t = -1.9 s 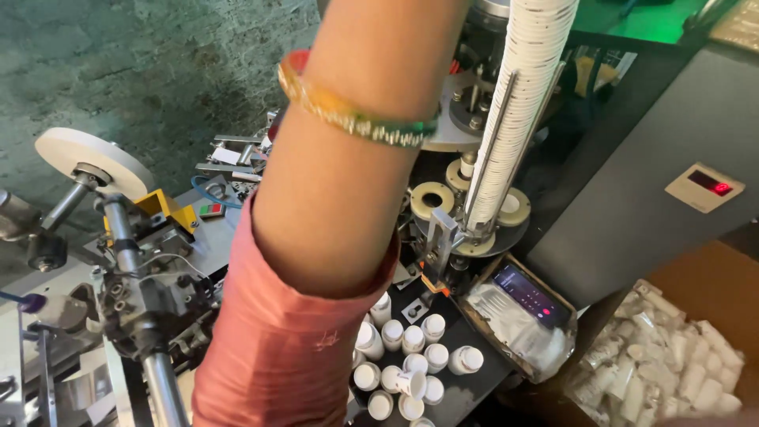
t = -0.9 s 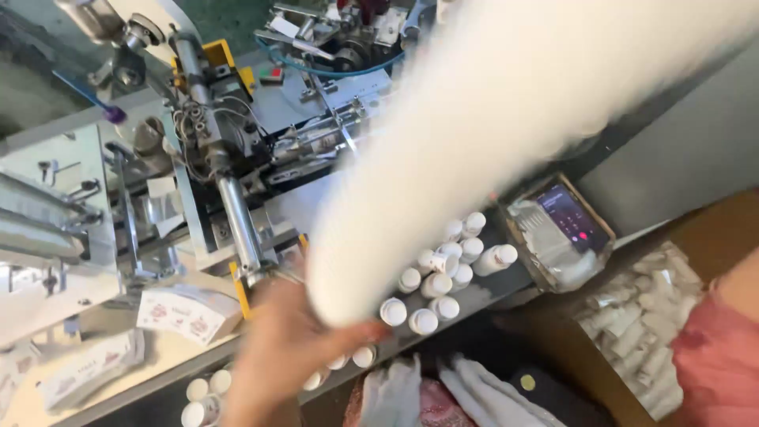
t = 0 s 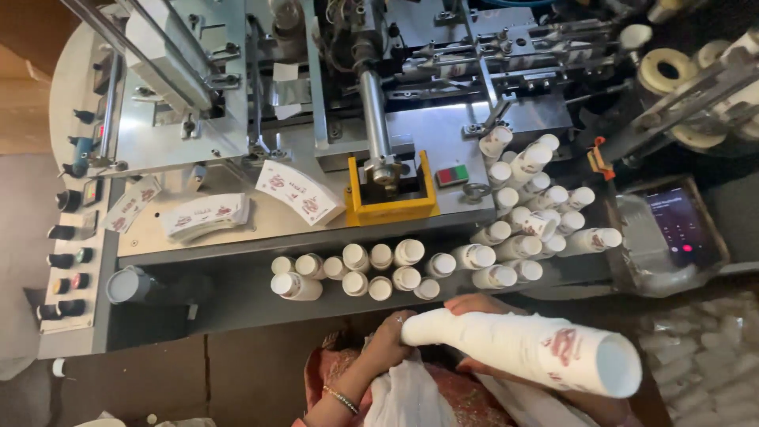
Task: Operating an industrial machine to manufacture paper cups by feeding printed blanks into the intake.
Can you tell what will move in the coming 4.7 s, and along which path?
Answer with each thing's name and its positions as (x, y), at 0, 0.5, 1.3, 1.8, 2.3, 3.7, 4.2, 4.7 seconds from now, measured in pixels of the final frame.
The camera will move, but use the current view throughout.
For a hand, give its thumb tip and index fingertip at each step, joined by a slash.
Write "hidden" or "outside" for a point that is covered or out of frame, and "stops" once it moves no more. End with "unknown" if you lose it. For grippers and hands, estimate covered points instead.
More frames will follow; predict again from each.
long stack of nested paper cups: (522, 344) (279, 331) (131, 184) (441, 261) (424, 250) (340, 276) (259, 258) (259, 258)
small bunch of printed cup blanks: (299, 193) (299, 193) (299, 193) (299, 193) (299, 193) (299, 193) (299, 193) (282, 167)
left hand: (415, 349)/(419, 320) (341, 327)/(341, 318) (301, 323)/(304, 321) unknown
right hand: (461, 362)/(457, 311) (339, 334)/(331, 309) (373, 282)/(394, 255) (452, 282)/(467, 278) (447, 279)/(462, 270) (371, 293)/(384, 284) (418, 329)/(429, 327) (275, 192)/(281, 176)

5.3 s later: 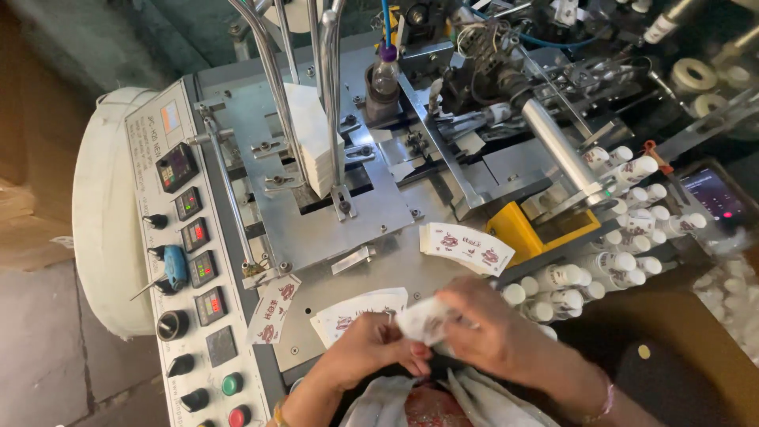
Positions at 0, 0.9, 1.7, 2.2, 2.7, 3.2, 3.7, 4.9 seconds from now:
small bunch of printed cup blanks: (427, 320) (421, 369) (362, 304) (362, 304) (362, 304) (362, 304) hidden hidden
small bunch of printed cup blanks: (467, 247) (467, 247) (467, 247) (462, 241) (410, 362) (406, 358) (373, 303) (360, 304)
small bunch of printed cup blanks: hidden hidden hidden hidden (467, 239) (467, 239) (467, 239) (407, 347)
left hand: (416, 342)/(417, 338) (412, 389)/(406, 368) (373, 332)/(350, 289) (385, 319)/(383, 310) (417, 377)/(416, 361) (405, 376)/(393, 356) (375, 318)/(365, 305) (409, 370)/(408, 356)
right hand: (454, 331)/(460, 317) (444, 386)/(416, 362) (420, 275)/(420, 262) (462, 264)/(472, 249) (443, 360)/(430, 345) (433, 362)/(401, 343) (403, 295)/(380, 273) (435, 369)/(435, 348)

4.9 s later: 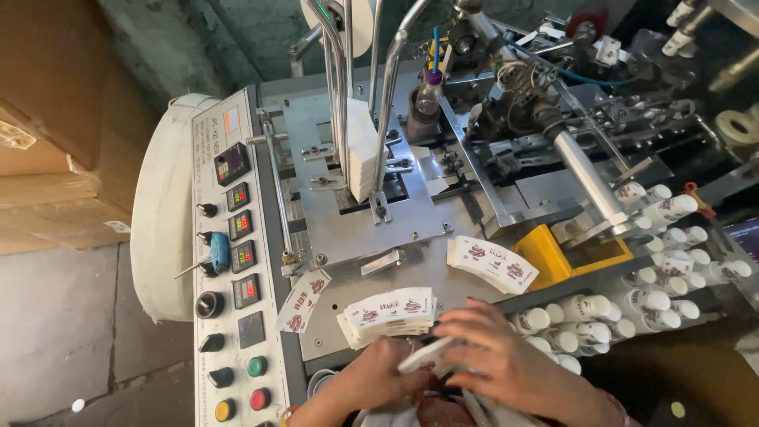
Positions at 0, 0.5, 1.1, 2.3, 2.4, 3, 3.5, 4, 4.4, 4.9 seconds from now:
thick stack of printed cup blanks: (387, 317) (387, 317) (387, 317) (387, 317) (387, 317) (408, 330) (403, 318) (392, 307) (399, 314) (376, 262)
small bunch of printed cup blanks: (429, 353) (422, 372) (419, 379) (415, 363) (414, 362) (410, 323) hidden hidden hidden hidden
left hand: (428, 379)/(428, 367) (440, 403)/(424, 380) (420, 397)/(414, 377) (421, 379)/(418, 362) (418, 374)/(412, 362) (399, 341)/(385, 303) (388, 329)/(391, 292) (393, 333)/(385, 292) (366, 321)/(377, 293) (390, 253)/(365, 199)
right hand: (454, 380)/(456, 359) (455, 390)/(434, 368) (419, 366)/(438, 367) (407, 347)/(433, 344) (409, 339)/(430, 341) (418, 336)/(411, 290) (425, 334)/(413, 293) (404, 353)/(406, 269) (419, 332)/(416, 285) (384, 278)/(374, 267)

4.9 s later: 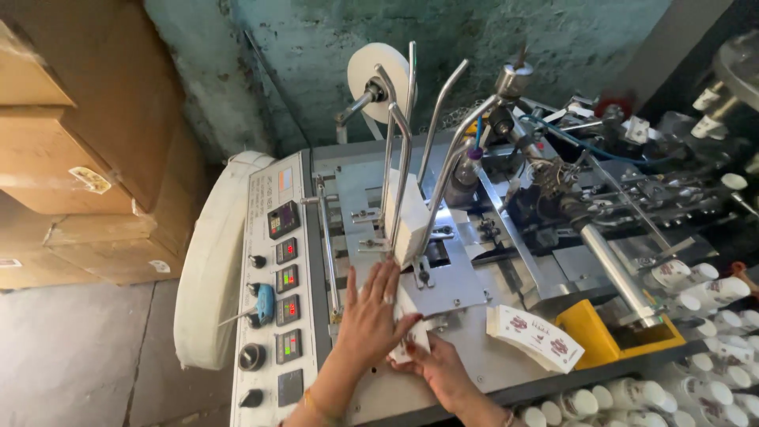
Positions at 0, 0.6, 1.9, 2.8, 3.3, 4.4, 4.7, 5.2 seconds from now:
thick stack of printed cup blanks: (409, 332) (450, 213) (424, 193) stops
small bunch of printed cup blanks: (537, 337) (537, 337) (525, 325) (497, 384) outside (464, 385) stops
small bunch of printed cup blanks: hidden hidden hidden (540, 336) (540, 336) (532, 338) outside outside
left hand: (422, 324)/(400, 271) (366, 327)/(347, 293) (424, 289)/(419, 292) outside outside/(459, 425) (445, 379)/(441, 382) outside outside
right hand: (413, 349)/(403, 337) (483, 258)/(486, 220) (528, 345)/(539, 329) outside (451, 410)/(478, 417) (528, 363)/(535, 344) outside/(496, 426) outside

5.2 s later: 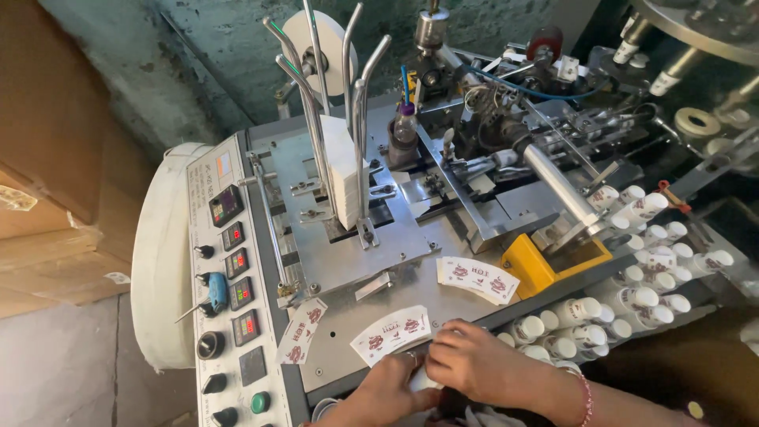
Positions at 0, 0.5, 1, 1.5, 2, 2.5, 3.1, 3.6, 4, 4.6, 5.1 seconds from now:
small bunch of printed cup blanks: (423, 378) (414, 382) (399, 333) (388, 331) (388, 331) (388, 331) (388, 331) hidden hidden hidden hidden
small bunch of printed cup blanks: (478, 279) (478, 279) (478, 279) (465, 275) (429, 360) (425, 388) (416, 378) (396, 332) (390, 327) stops
small bunch of printed cup blanks: hidden hidden hidden hidden (479, 280) (479, 280) (479, 280) (479, 280) (466, 276) (432, 343) (428, 361)
left hand: (439, 410)/(433, 385) (422, 394)/(419, 373) (406, 350)/(384, 327) (392, 356)/(372, 322) (430, 383)/(431, 381) (439, 422)/(434, 407) (419, 392)/(417, 375) (399, 354)/(376, 321) (398, 347)/(372, 314) (427, 356)/(432, 360) (440, 407)/(435, 394)
right hand: (452, 386)/(436, 370) (406, 363)/(429, 363) (404, 325)/(399, 314) (478, 292)/(478, 272) (451, 378)/(455, 361) (451, 401)/(446, 387) (409, 357)/(431, 361) (402, 328)/(400, 316) (478, 295)/(476, 276) (456, 357)/(459, 341) (462, 402)/(457, 388)

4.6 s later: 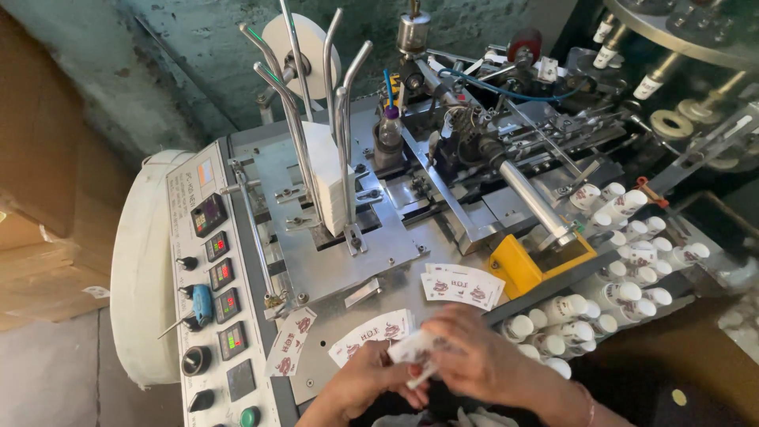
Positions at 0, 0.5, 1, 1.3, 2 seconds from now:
small bunch of printed cup blanks: (417, 351) (416, 370) (414, 385) (403, 374) (392, 335)
left hand: (415, 364)/(420, 367) (429, 415)/(424, 402) (427, 405)/(417, 375) (405, 393)/(404, 369) (390, 366)/(362, 321)
right hand: (444, 363)/(446, 348) (451, 408)/(446, 395) (406, 373)/(429, 363) (396, 363)/(416, 357) (447, 309)/(447, 292)

